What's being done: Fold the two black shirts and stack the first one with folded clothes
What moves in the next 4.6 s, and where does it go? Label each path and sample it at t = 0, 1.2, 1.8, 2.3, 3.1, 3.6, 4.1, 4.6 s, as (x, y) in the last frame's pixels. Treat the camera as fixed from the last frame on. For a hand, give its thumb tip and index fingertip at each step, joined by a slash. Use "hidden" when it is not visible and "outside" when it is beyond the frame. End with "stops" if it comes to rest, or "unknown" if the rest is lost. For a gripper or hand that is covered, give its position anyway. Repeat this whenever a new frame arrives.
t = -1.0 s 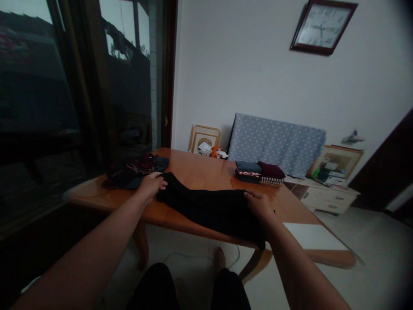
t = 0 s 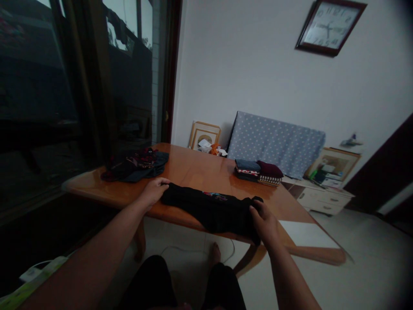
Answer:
black shirt with rose design: (213, 210) (216, 170) (219, 207) (212, 206) (220, 202) (211, 177) (200, 210) (187, 219)
left hand: (170, 186)/(171, 184) (168, 100)/(173, 102) (241, 190)/(242, 167) (219, 174)/(228, 164) (221, 174)/(221, 179) (160, 106)/(157, 112) (165, 140)/(167, 130) (183, 193)/(190, 194)
right hand: (253, 210)/(253, 202) (292, 147)/(285, 144) (233, 169)/(227, 170) (224, 191)/(217, 173) (248, 170)/(249, 165) (311, 147)/(317, 149) (305, 158)/(292, 170) (239, 184)/(237, 189)

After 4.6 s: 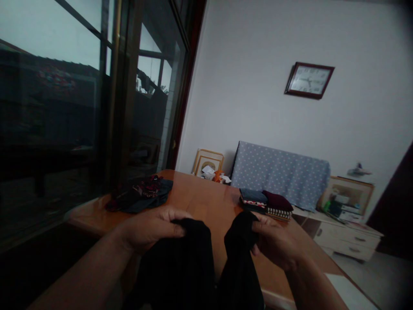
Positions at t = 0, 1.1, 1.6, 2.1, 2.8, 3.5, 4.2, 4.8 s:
black shirt with rose design: (194, 267) (204, 246) (209, 223) (204, 253) (207, 247) (209, 241) (199, 225) (199, 229)
left hand: (191, 234)/(198, 235) (188, 208)/(186, 208) unknown
right hand: (248, 223)/(246, 229) (232, 219)/(231, 221) (256, 193)/(252, 192) unknown

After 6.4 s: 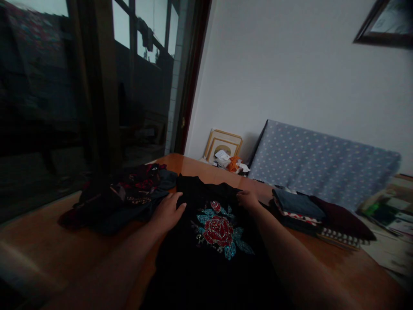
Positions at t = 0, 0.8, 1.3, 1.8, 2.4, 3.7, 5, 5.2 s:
black shirt with rose design: (214, 254) (214, 247) (214, 243) (205, 238) (218, 240) (215, 266) (230, 283) (229, 290)
left hand: (185, 203)/(183, 195) (187, 208)/(184, 195) (187, 209)/(184, 213) (180, 201)/(180, 206) (175, 203)/(177, 200) (151, 220)/(147, 221) (101, 262)/(93, 262) (104, 262)/(104, 253)

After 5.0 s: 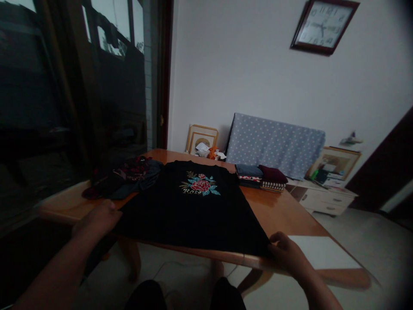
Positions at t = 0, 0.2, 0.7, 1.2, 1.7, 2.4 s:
left hand: (120, 211)/(115, 213) (124, 206)/(122, 205) (166, 217)/(163, 205) stops
right hand: (271, 246)/(271, 243) (271, 230)/(273, 233) (238, 235)/(242, 225) (240, 241)/(238, 231) (238, 233)/(242, 223) (239, 236)/(241, 224)

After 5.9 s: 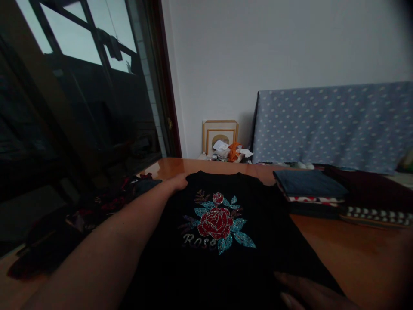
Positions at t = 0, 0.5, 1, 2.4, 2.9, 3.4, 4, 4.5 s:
black shirt with rose design: (212, 250) (213, 252) (207, 264) (206, 262) (208, 258) (209, 261) (209, 263) (207, 275)
left hand: (188, 185)/(192, 180) (190, 179)/(191, 176) (167, 192)/(168, 190) (136, 213)/(139, 202) (157, 201)/(156, 200) (153, 200)/(151, 200) (143, 213)/(141, 210) (111, 216)/(113, 220)

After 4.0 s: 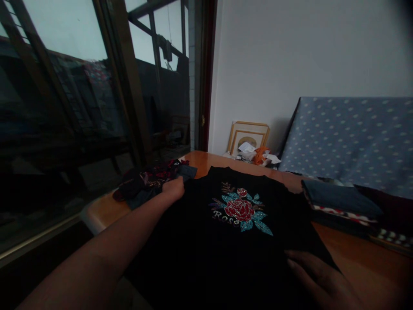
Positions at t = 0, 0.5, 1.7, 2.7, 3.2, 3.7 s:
black shirt with rose design: (229, 237) (229, 240) (229, 243) (225, 225) stops
left hand: (184, 187)/(182, 185) (169, 183)/(167, 186) (192, 207)/(189, 206) (195, 190)/(198, 188) (199, 191)/(201, 191) (200, 191)/(199, 182)
right hand: (293, 268)/(285, 257) (293, 269)/(285, 257) (290, 272)/(281, 259) (223, 176)/(226, 179) unknown

